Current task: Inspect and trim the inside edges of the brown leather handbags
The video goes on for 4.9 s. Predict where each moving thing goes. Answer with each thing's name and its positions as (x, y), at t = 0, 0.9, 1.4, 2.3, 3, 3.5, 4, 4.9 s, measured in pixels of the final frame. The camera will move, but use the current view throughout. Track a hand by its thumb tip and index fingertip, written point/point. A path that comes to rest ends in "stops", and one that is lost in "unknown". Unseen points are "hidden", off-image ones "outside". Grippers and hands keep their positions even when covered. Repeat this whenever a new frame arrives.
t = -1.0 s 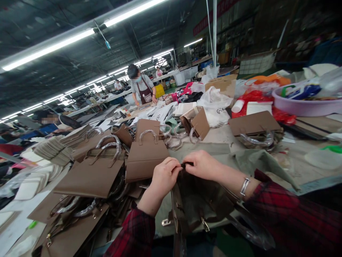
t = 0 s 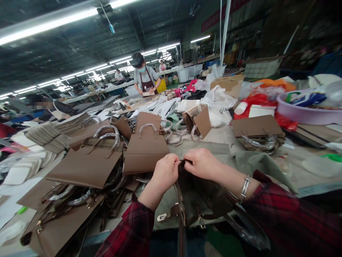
brown leather handbag with straps and metal clasps: (198, 194) (196, 196) (195, 194) (196, 196) (198, 199) (201, 201) (191, 186) (200, 195)
right hand: (188, 162)/(189, 165) (185, 162)/(186, 165) (184, 164)/(181, 164) (184, 163)/(185, 166) (186, 163)/(185, 164) (190, 167)/(183, 168) (185, 163)/(184, 170) (184, 159)/(189, 167)

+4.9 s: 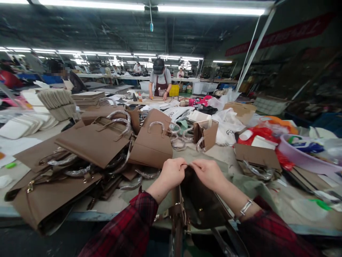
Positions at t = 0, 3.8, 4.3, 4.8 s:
brown leather handbag with straps and metal clasps: (199, 201) outside outside (163, 220)
left hand: (184, 166)/(187, 169) (134, 195)/(148, 181) (152, 197)/(166, 193) (152, 181)/(158, 173)

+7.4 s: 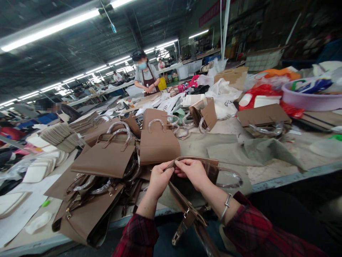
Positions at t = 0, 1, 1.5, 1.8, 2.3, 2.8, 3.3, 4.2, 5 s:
left hand: (174, 169)/(179, 161) (174, 169)/(178, 163) (174, 169)/(177, 165) (173, 169)/(176, 164) (173, 169)/(176, 165) (171, 162)/(175, 166) (171, 164)/(174, 166) (173, 167)/(176, 165) (173, 167)/(176, 164)

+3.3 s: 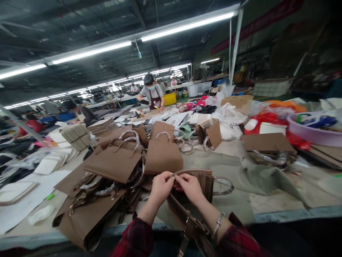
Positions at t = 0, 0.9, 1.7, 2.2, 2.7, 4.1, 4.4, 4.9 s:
brown leather handbag with straps and metal clasps: (191, 200) (190, 204) (189, 201) (190, 200) (189, 199) (192, 205) (192, 206) (191, 209)
right hand: (175, 176)/(175, 181) (174, 176)/(175, 182) (172, 178)/(176, 182) (172, 176)/(175, 182) (173, 174)/(175, 181) (179, 186)/(177, 188) (177, 177)/(174, 176) (181, 184)/(173, 179)

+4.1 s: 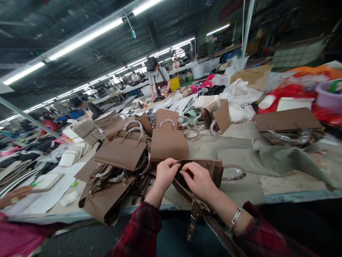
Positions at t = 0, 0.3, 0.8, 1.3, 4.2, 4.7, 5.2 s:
brown leather handbag with plastic-wrapped handles: (216, 116) (216, 116) (216, 116) hidden (214, 122) (235, 189) (185, 174)
left hand: (179, 164)/(179, 166) (179, 165)/(180, 168) (177, 165)/(178, 168) (179, 163)/(180, 167) (176, 168)/(170, 158) (169, 199)/(167, 178) (141, 203)/(143, 182)
right hand: (183, 171)/(182, 173) (181, 162)/(179, 162) (185, 169)/(177, 164) (186, 189)/(183, 187) (223, 96)/(220, 99) unknown

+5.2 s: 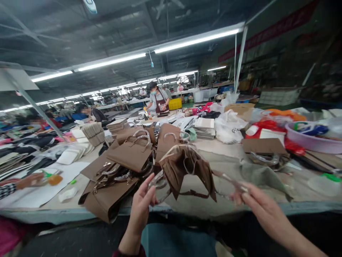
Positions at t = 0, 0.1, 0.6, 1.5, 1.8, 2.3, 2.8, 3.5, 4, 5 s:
brown leather handbag with plastic-wrapped handles: (187, 173) (188, 176) (192, 183) (199, 189) (202, 188) (202, 188) (200, 187) (203, 189) (207, 189) (204, 187)
left hand: (156, 187)/(154, 175) (160, 192)/(159, 184) (179, 187)/(172, 174) (177, 189)/(178, 184) (176, 191)/(179, 189) (175, 192)/(180, 182) (178, 189)/(181, 185) (177, 191)/(184, 183) stops
right hand: (242, 193)/(236, 196) (236, 207)/(232, 214) (230, 224)/(224, 210) (195, 178)/(189, 181) (195, 183)/(187, 187) (194, 185)/(182, 183) (189, 184)/(182, 183) (192, 184)/(185, 185) (196, 183)/(190, 187) (195, 184)/(188, 185)

